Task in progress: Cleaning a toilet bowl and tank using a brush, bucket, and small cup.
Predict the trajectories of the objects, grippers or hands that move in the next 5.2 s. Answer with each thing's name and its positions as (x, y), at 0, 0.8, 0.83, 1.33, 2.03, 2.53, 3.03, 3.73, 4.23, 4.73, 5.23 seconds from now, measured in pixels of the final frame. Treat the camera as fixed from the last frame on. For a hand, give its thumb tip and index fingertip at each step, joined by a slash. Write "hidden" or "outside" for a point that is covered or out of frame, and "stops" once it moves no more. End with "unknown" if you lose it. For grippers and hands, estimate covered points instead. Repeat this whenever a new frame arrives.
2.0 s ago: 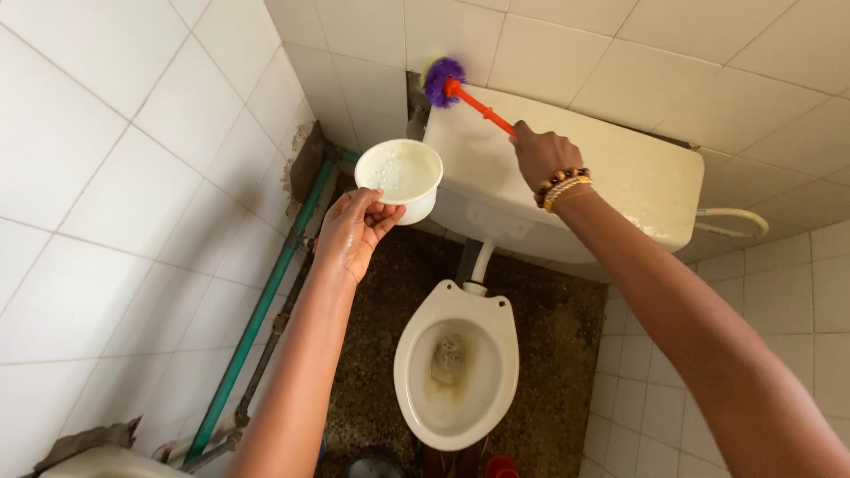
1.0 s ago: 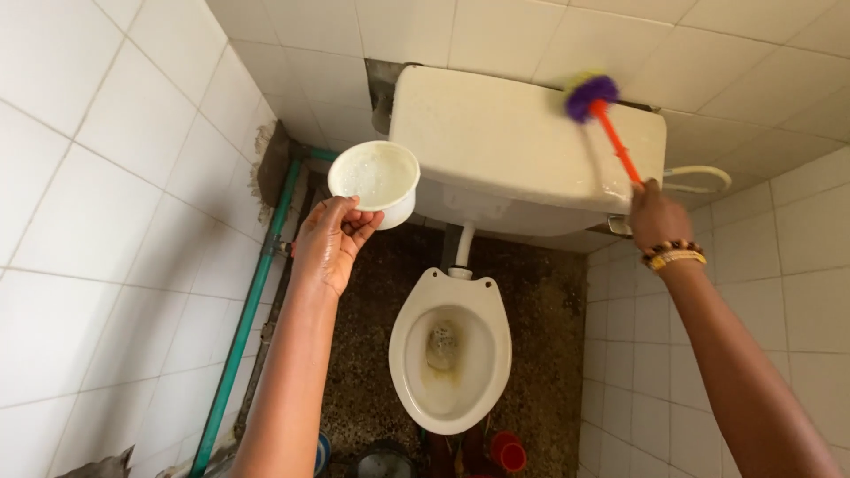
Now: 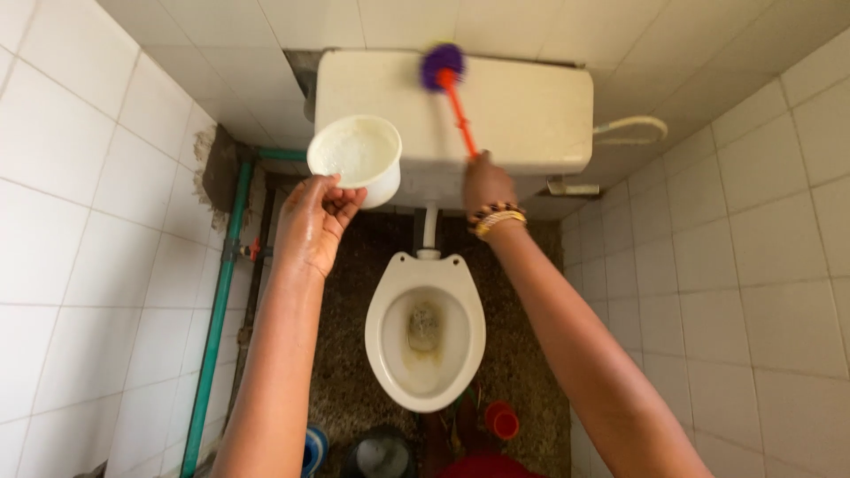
small white plastic cup: (356, 159) (347, 157) (346, 158) (344, 166) (380, 181) (388, 224) (360, 266) (331, 284) (330, 289) (337, 286) (360, 283)
orange-handled toilet brush with purple bristles: (458, 112) (411, 165) (410, 165) (415, 177) (550, 107) (514, 165) (447, 190) (455, 201) (437, 213) (432, 203) (494, 217)
left hand: (331, 177)/(331, 189) (321, 175)/(318, 186) (320, 175)/(317, 186) (318, 181)/(313, 192) (360, 196)/(355, 207) (371, 250)/(369, 260) (347, 286)/(344, 292) (319, 305)/(316, 310) (318, 309)/(316, 313) (319, 313)/(316, 316) (348, 306)/(344, 310)
right hand: (471, 161)/(481, 171) (430, 214)/(444, 219) (451, 212)/(463, 219) (440, 225)/(451, 230) (573, 160)/(578, 164) (541, 221)/(550, 229) (490, 203)/(507, 196) (488, 210)/(507, 203) (463, 225)/(478, 219) (469, 214)/(482, 205) (530, 232)/(551, 234)

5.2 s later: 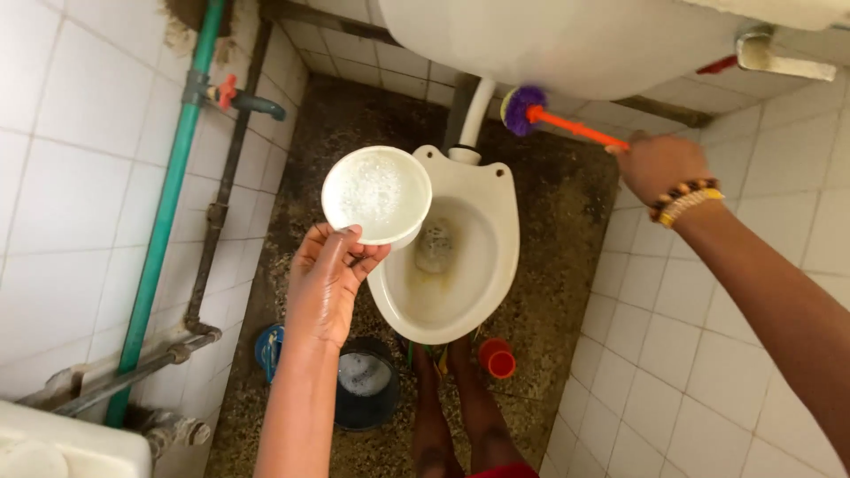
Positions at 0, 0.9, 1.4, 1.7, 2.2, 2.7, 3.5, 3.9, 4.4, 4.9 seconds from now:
small white plastic cup: (377, 197) (498, 183) (567, 201) (602, 177) outside outside outside outside outside outside
orange-handled toilet brush with purple bristles: (571, 126) (693, 149) (699, 163) (634, 202) outside outside outside outside outside (811, 30)
left hand: (356, 231)/(349, 235) (472, 211)/(464, 219) (535, 226)/(524, 234) (569, 197)/(554, 206) outside outside outside outside outside outside
right hand: (625, 153)/(653, 159) (695, 206)/(704, 228) (696, 221)/(697, 246) (656, 265)/(661, 295) outside outside/(780, 25) outside (752, 8)/(740, 14) (799, 62)/(761, 100) (767, 127)/(725, 162)

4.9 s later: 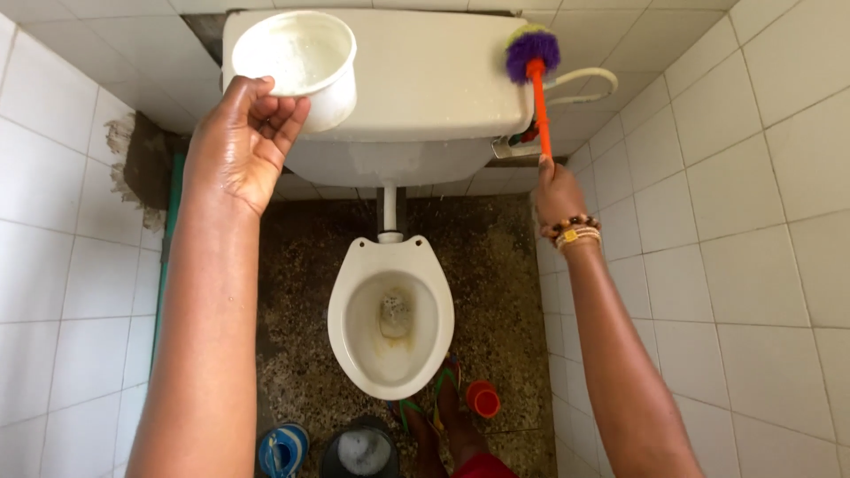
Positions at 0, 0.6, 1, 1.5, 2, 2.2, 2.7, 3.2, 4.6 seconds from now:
small white plastic cup: (299, 66) (365, 113) (475, 126) (558, 152) (545, 150) (552, 142) (587, 156) (534, 157) (255, 299)
orange-handled toilet brush with purple bristles: (541, 109) (583, 139) (584, 169) (578, 225) (559, 214) (547, 232) (570, 210) (539, 272) (374, 290)
left hand: (267, 82)/(267, 90) (332, 129)/(330, 134) (452, 142)/(445, 147) (516, 183)/(503, 181) (508, 180)/(501, 190) (519, 171)/(510, 184) (545, 177)/(533, 189) (493, 189)/(487, 193) (229, 355)/(232, 341)
right hand: (540, 174)/(538, 200) (588, 159)/(589, 189) (596, 196)/(600, 227) (586, 260)/(580, 286) (562, 255)/(555, 283) (560, 265)/(552, 279) (573, 232)/(563, 264) (536, 303)/(532, 327) (385, 311)/(378, 340)

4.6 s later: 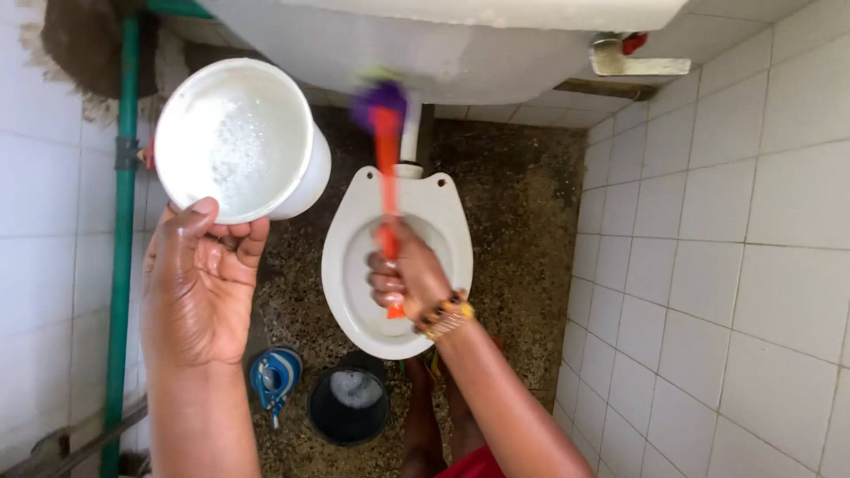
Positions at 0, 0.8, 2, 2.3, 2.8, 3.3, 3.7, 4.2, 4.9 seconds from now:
small white plastic cup: (240, 141) (123, 199) (228, 215) (252, 215) (258, 213) (249, 154) (250, 158) (250, 168) (239, 212)
orange-handled toilet brush with purple bristles: (386, 179) (279, 118) (423, 63) (453, 116) (432, 115) (438, 101) (436, 98) (468, 117) (316, 64)
left hand: (200, 206)/(205, 193) (106, 257)/(104, 255) (207, 264)/(205, 273) (231, 258)/(229, 262) (236, 252)/(234, 258) (230, 192)/(232, 201) (234, 202)/(232, 207) (233, 210)/(233, 215) (225, 247)/(224, 253)
right hand: (396, 208)/(384, 239) (318, 162)/(320, 197) (472, 123)/(484, 123) (469, 169)/(504, 182) (447, 164)/(465, 187) (452, 144)/(465, 169) (454, 139)/(467, 166) (477, 160)/(485, 184) (360, 96)/(380, 91)

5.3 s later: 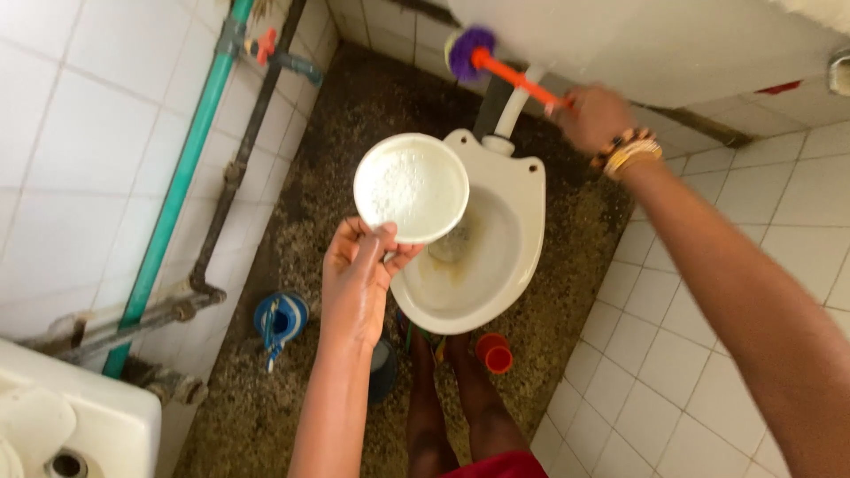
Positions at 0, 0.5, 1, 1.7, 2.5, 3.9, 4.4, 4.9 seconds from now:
small white plastic cup: (412, 189) (423, 212) (457, 211) (470, 234) (487, 209) (444, 253) (436, 266) (428, 275)
orange-handled toilet brush with purple bristles: (511, 77) (611, 131) (635, 141) (685, 168) (513, 228) (493, 215) (506, 205) (463, 239)
left hand: (387, 227)/(378, 232) (400, 248)/(393, 251) (432, 245)/(423, 249) (448, 260)/(440, 264) (491, 227)/(479, 228) (431, 277)/(424, 281) (421, 295)/(413, 297) (413, 303)/(405, 305)
right hand: (548, 103)/(563, 106) (653, 169)/(665, 168) (681, 175)/(694, 180) (698, 240)/(697, 242) (529, 270)/(529, 258) (520, 269)/(520, 253) (513, 271)/(512, 254) (500, 292)/(495, 270)

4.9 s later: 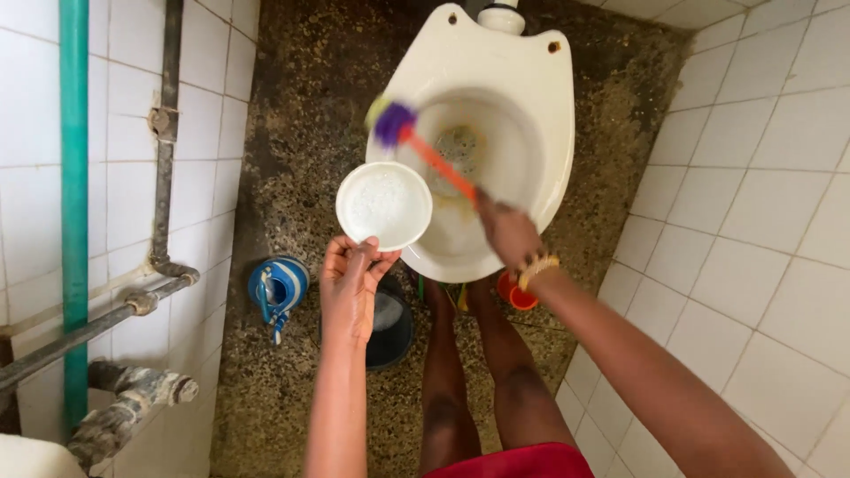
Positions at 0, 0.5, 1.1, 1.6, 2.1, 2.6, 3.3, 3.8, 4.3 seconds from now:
small white plastic cup: (384, 206) (369, 226) (340, 286) (337, 301) (337, 313) (427, 299) (489, 260) (504, 265) (479, 249)
orange-handled toilet brush with purple bristles: (433, 159) (434, 213) (440, 268) (441, 266) (426, 244) (474, 327) (524, 302) (556, 276) (581, 211)
left hand: (370, 243)/(362, 247) (358, 260)/(351, 265) (334, 326)/(329, 325) (331, 339)/(326, 341) (331, 353)/(325, 350) (424, 326)/(413, 326) (495, 293)/(484, 295) (489, 289)/(481, 290) (466, 277)/(457, 280)
right hand: (486, 216)/(476, 191) (465, 272)/(462, 264) (468, 314)/(471, 300) (476, 334)/(476, 302) (469, 317)/(468, 290) (502, 379)/(507, 353) (571, 354)/(569, 330) (591, 318)/(600, 292) (611, 292)/(606, 276)

